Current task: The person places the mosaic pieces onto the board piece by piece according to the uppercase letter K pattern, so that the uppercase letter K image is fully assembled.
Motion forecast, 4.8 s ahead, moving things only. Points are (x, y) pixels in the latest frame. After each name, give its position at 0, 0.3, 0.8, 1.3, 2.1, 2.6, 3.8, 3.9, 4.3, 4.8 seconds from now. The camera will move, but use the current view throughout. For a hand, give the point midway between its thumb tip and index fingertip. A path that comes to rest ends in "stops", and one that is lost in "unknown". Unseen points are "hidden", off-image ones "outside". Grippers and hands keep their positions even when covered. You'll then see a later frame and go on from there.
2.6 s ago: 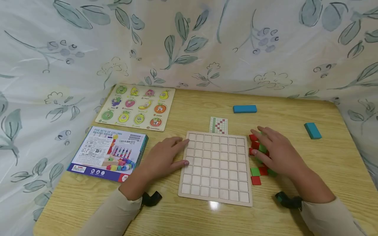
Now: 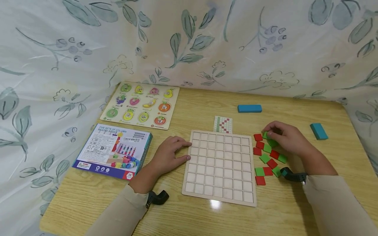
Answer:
green square tile: (265, 136) (259, 135) (242, 131) (231, 131) (215, 133) (209, 136) (205, 135) stops
right hand: (267, 131) (261, 131) (244, 128) (232, 127) (216, 130) (209, 133) (203, 137) stops

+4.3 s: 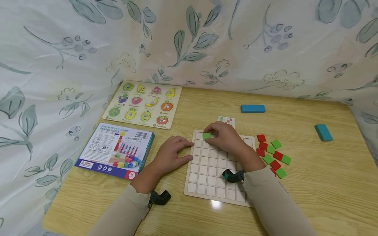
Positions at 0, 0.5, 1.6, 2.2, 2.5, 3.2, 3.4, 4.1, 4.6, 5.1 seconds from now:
right hand: (206, 137) (206, 137) (219, 137) (236, 136) (245, 137) (268, 137) (275, 138) (279, 141) stops

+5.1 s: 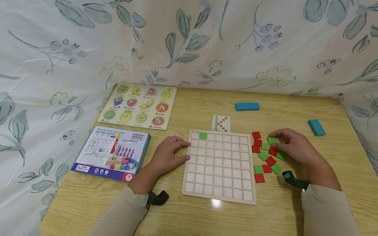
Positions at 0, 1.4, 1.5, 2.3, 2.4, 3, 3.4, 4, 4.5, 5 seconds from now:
green square tile: (272, 140) (264, 136) (263, 136) (250, 137) (248, 138) (236, 138) (229, 138) (219, 139) (209, 140) (204, 142)
right hand: (272, 140) (264, 137) (263, 137) (251, 138) (249, 138) (237, 139) (230, 139) (219, 140) (209, 142) (203, 144)

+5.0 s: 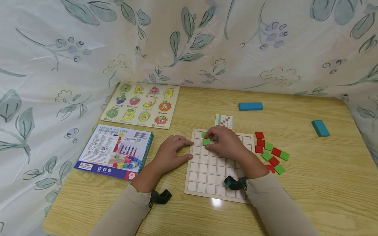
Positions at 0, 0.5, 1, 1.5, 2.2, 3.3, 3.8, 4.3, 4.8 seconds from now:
right hand: (206, 143) (205, 145) (205, 144) (205, 144) (206, 145) (218, 145) (226, 146) (238, 147) (248, 149)

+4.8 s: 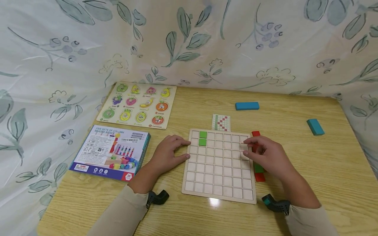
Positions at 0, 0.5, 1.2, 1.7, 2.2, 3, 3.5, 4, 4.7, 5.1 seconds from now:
green square tile: (281, 154) (281, 154) (281, 154) (281, 154) (282, 154) (282, 154) (274, 150) (260, 149) (239, 148) (229, 148)
right hand: (245, 149) (258, 149) (273, 153) (283, 155) (283, 155) (283, 155) (276, 151) (262, 150) (241, 149) (230, 149)

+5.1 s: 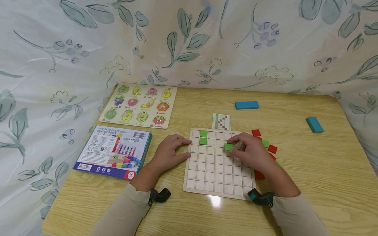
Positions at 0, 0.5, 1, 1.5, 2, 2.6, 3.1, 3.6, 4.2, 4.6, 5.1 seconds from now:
green square tile: (229, 146) (218, 146) (207, 147) (203, 148) stops
right hand: (231, 148) (219, 148) (209, 149) (205, 150) (203, 151) (203, 151) (204, 151) (210, 151) (223, 150) (233, 148) (249, 147)

